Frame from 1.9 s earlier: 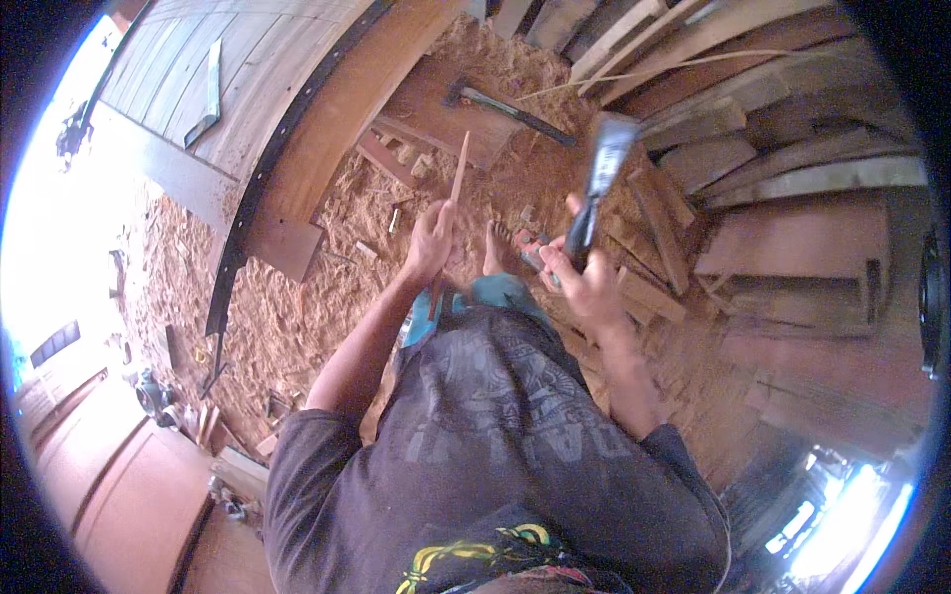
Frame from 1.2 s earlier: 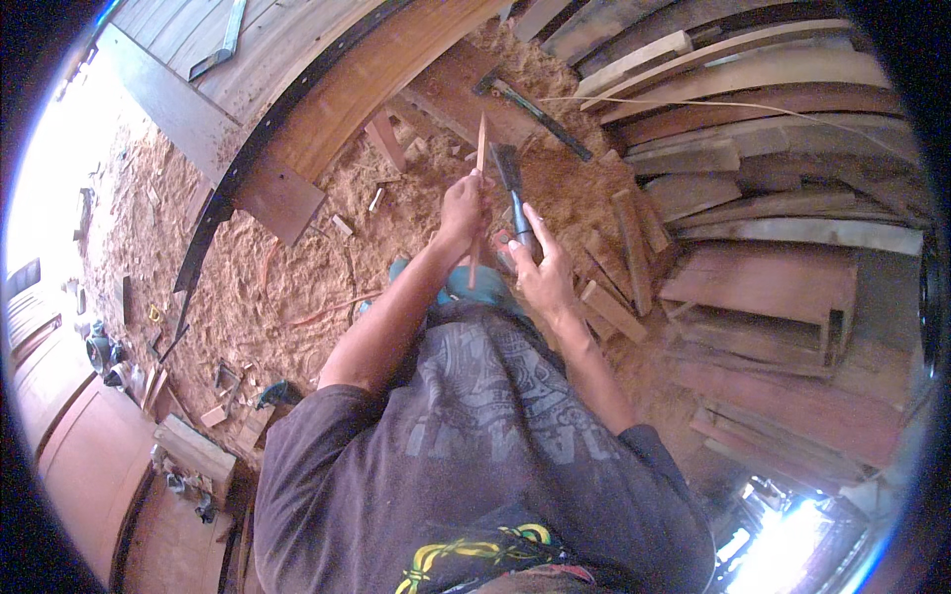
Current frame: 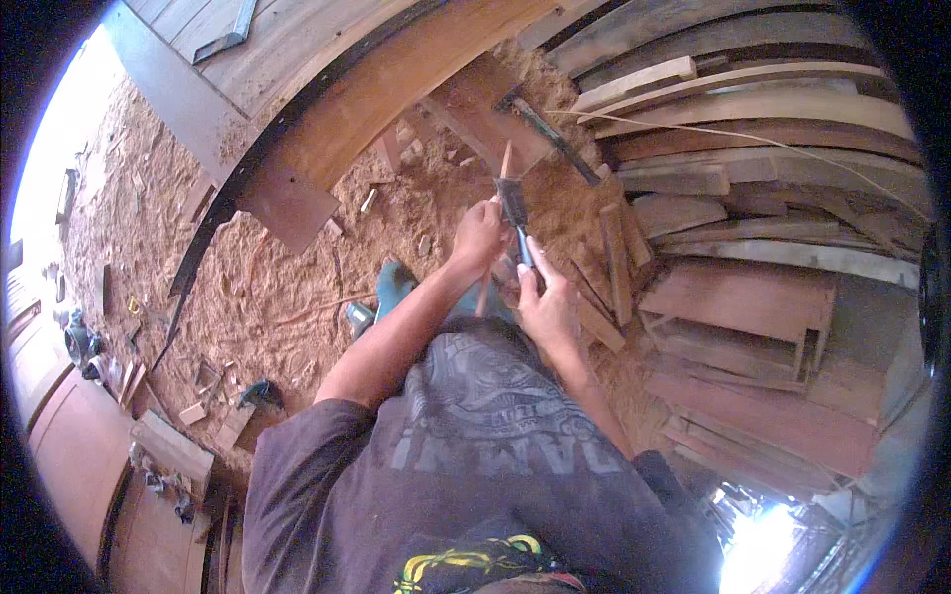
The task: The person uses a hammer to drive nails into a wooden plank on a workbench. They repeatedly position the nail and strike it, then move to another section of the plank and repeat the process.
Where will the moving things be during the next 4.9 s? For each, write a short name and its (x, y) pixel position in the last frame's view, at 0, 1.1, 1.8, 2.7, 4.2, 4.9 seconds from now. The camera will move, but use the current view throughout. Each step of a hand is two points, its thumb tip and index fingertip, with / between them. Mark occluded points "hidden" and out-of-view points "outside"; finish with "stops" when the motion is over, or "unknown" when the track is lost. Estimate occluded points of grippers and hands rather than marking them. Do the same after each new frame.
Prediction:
thin pointed wooden stick: (496, 223) (497, 188) (501, 200) stops
wide chisel with dark handle: (522, 238) (524, 164) (525, 191) (526, 186) (524, 210) (527, 174)
right hand: (522, 259)/(528, 234) (519, 179)/(527, 160) (526, 222)/(531, 201) (525, 209)/(530, 184) (522, 215)/(529, 190) (522, 193)/(530, 168)

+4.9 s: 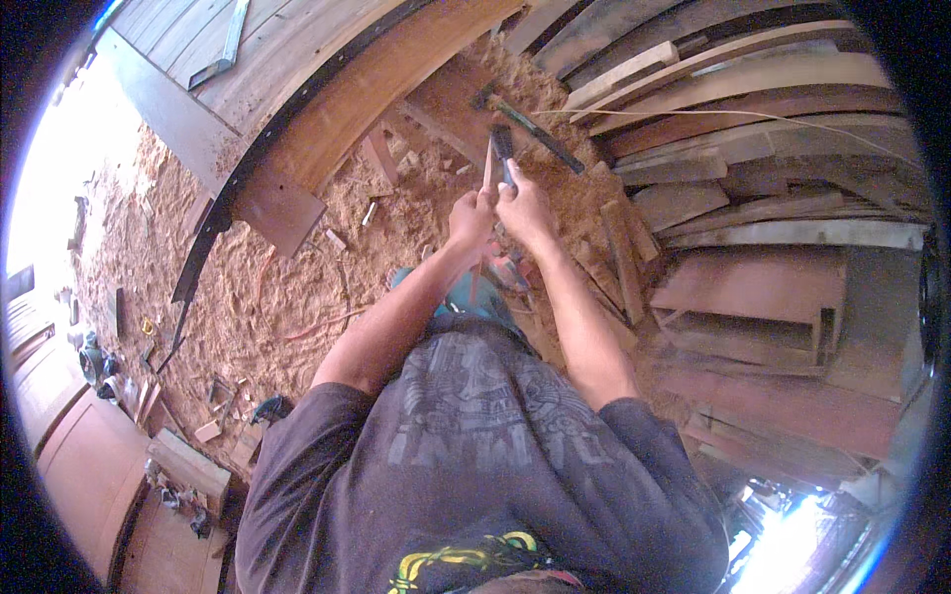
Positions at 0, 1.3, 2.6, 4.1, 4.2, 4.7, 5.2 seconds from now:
thin pointed wooden stick: (484, 200) (490, 218) (493, 219) (483, 213) (488, 208) (482, 206) (487, 225)
wide chisel with dark handle: (508, 172) (509, 224) (514, 217) (507, 203) (508, 210) (505, 195) (510, 232)
right hand: (504, 191)/(511, 167) (509, 229)/(518, 201) (513, 229)/(519, 208) (505, 228)/(513, 202) (505, 231)/(514, 203) (505, 218)/(511, 195) (507, 236)/(514, 211)

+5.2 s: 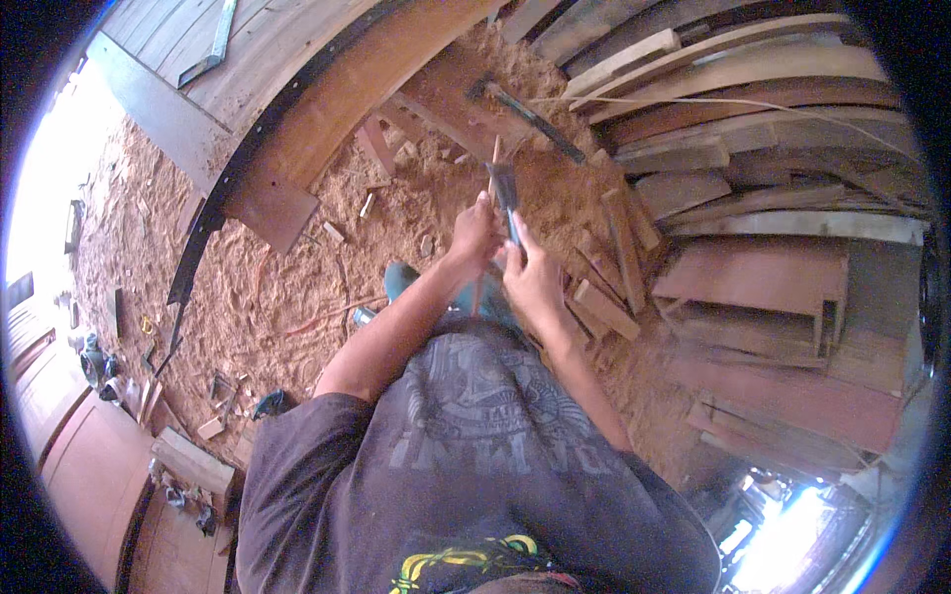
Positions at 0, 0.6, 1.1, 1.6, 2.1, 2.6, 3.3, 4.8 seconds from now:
thin pointed wooden stick: (487, 215) (483, 202) (479, 219) (486, 212) (494, 216) (489, 211) (481, 211) (174, 211)
wide chisel with dark handle: (511, 223) (517, 197) (504, 228) (515, 186) (519, 186) (513, 218) (514, 197) (440, 112)
hammer with green and black handle: (533, 120) (533, 120) (533, 120) (533, 120) (533, 120) (533, 120) (533, 120) (558, 128)
left hand: (483, 191)/(496, 215) (480, 191)/(493, 212) (481, 191)/(492, 211) (483, 196)/(494, 219) (492, 202)/(501, 216) (492, 196)/(501, 209) (485, 200)/(481, 212) (203, 192)/(211, 189)
right hand: (508, 227)/(515, 200) (509, 216)/(519, 191) (507, 242)/(513, 216) (509, 202)/(516, 178) (514, 209)/(522, 184) (512, 223)/(515, 198) (506, 218)/(518, 189) (557, 151)/(563, 139)

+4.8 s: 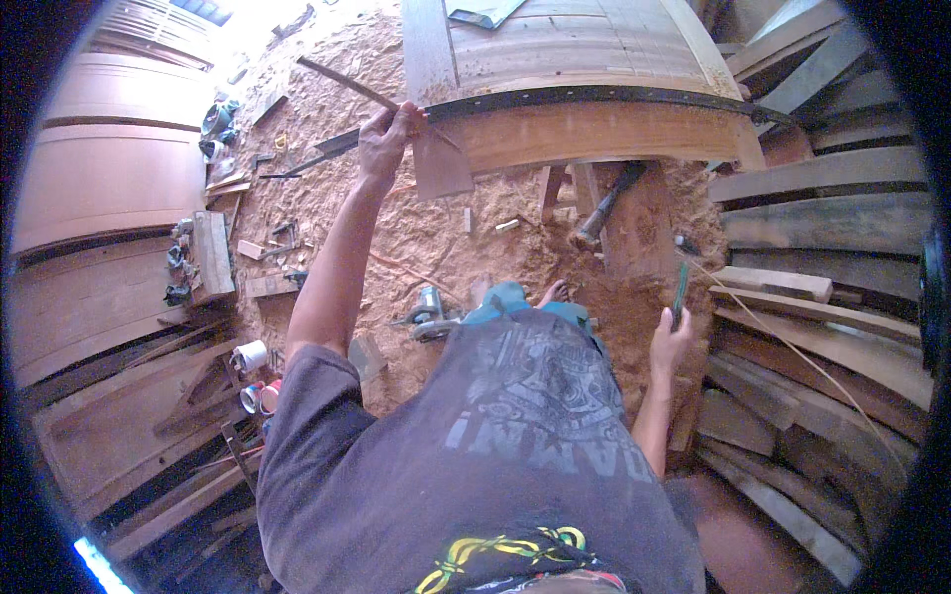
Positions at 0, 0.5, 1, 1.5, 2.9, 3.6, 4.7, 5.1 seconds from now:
thin pointed wooden stick: (377, 98) (376, 100) (416, 102) (417, 92) (427, 93) (420, 105) stops
wide chisel with dark handle: (609, 203) (609, 203) (609, 203) (609, 203) (609, 203) (609, 203) (585, 215) (576, 220)
hammer with green and black handle: (681, 290) (666, 315) (639, 201) (460, 57) (572, 83) (716, 205) (608, 230) (620, 278)
left hand: (407, 107)/(414, 110) (414, 107)/(417, 105) (450, 127)/(456, 122) (458, 110)/(462, 106) (462, 114)/(464, 109) (446, 133)/(440, 127) (422, 247)/(429, 243) (572, 275)/(601, 240)
right hand: (666, 307)/(679, 302) (649, 335)/(652, 336) (623, 246)/(627, 242) (507, 106)/(535, 128) (605, 108)/(625, 100) (694, 254)/(703, 257) (591, 235)/(598, 231) (599, 299)/(597, 293)

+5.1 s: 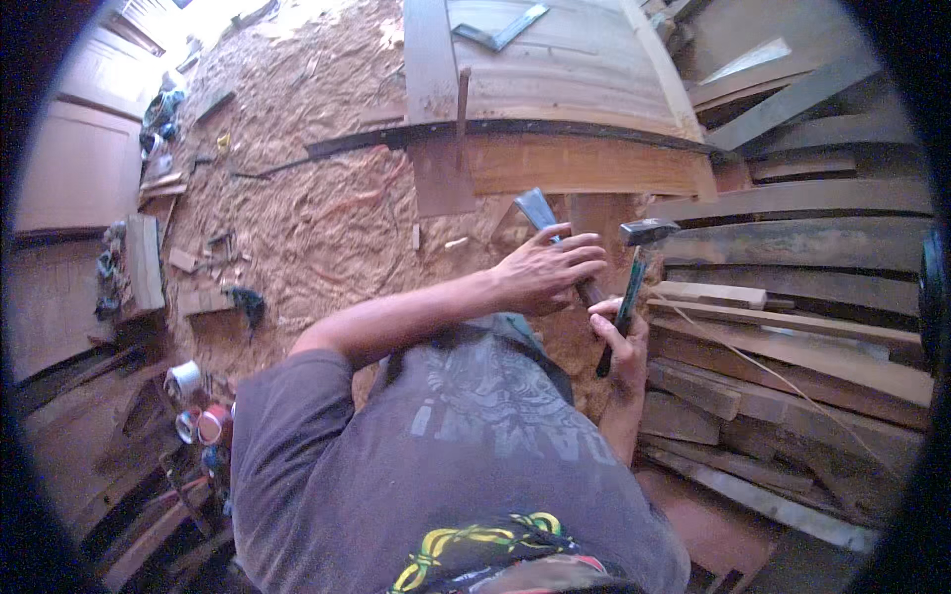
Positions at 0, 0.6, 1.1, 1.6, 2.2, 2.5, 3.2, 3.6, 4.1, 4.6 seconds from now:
thin pointed wooden stick: (461, 122) (461, 122) (461, 122) (461, 122) (461, 122) (461, 122) (461, 122) (461, 122) (461, 122) (541, 212)
wide chisel with dark handle: (557, 242) (540, 211) (518, 187) (510, 169) (517, 178) (500, 198) (400, 160) (399, 155) (394, 99) (555, 258)
hammer with green and black handle: (629, 297) (628, 231) (642, 245) (713, 262) (689, 277) (674, 271) (539, 72) (357, 22) (587, 97) (614, 260)
left hand: (561, 293)/(592, 262) (568, 249)/(577, 232) (551, 195)/(548, 181) (547, 171)/(536, 162) (547, 191)/(540, 179) (525, 213)/(529, 201) (374, 127)/(379, 144) (392, 117)/(400, 130) (423, 82)/(427, 85) (596, 267)/(598, 247)
right hand: (596, 315)/(593, 309) (604, 247)/(585, 243) (615, 260)/(612, 263) (719, 270)/(694, 268) (673, 266)/(650, 274) (659, 285)/(650, 297) (577, 112)/(592, 135) outside (584, 146)/(591, 153) (614, 276)/(623, 269)

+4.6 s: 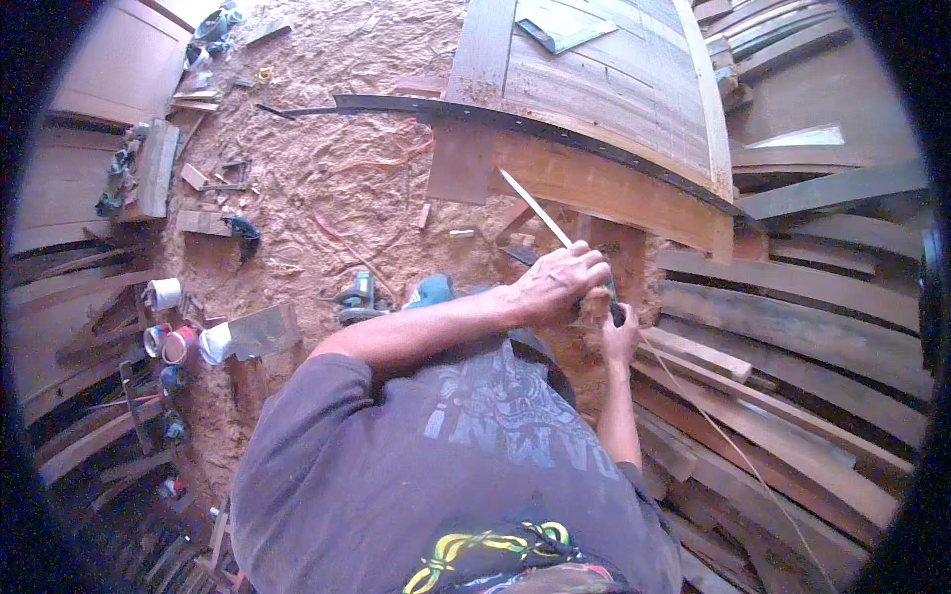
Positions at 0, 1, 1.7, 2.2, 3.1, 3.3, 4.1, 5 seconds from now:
thin pointed wooden stick: (553, 227) hidden hidden hidden (359, 328) (367, 329) hidden (193, 212)
wide chisel with dark handle: (553, 278) (499, 229) (500, 232) (489, 199) (597, 300) (621, 352) (549, 124) (299, 19)
hammer with green and black handle: (612, 294) (609, 300) (609, 300) (609, 300) (602, 292) (621, 345) (508, 136) (279, 26)
left hand: (592, 297)/(600, 278) (385, 293)/(374, 296) (373, 275)/(367, 282) (359, 272)/(356, 279) (356, 284)/(365, 306) (369, 279)/(375, 301) (284, 351)/(297, 361) (199, 230)/(204, 227)
right hand: (608, 310)/(619, 305) (500, 271)/(509, 235) (503, 268)/(509, 236) (490, 231)/(496, 204) (599, 336)/(612, 318) (622, 393)/(632, 371) (498, 158)/(519, 142) (274, 48)/(289, 43)

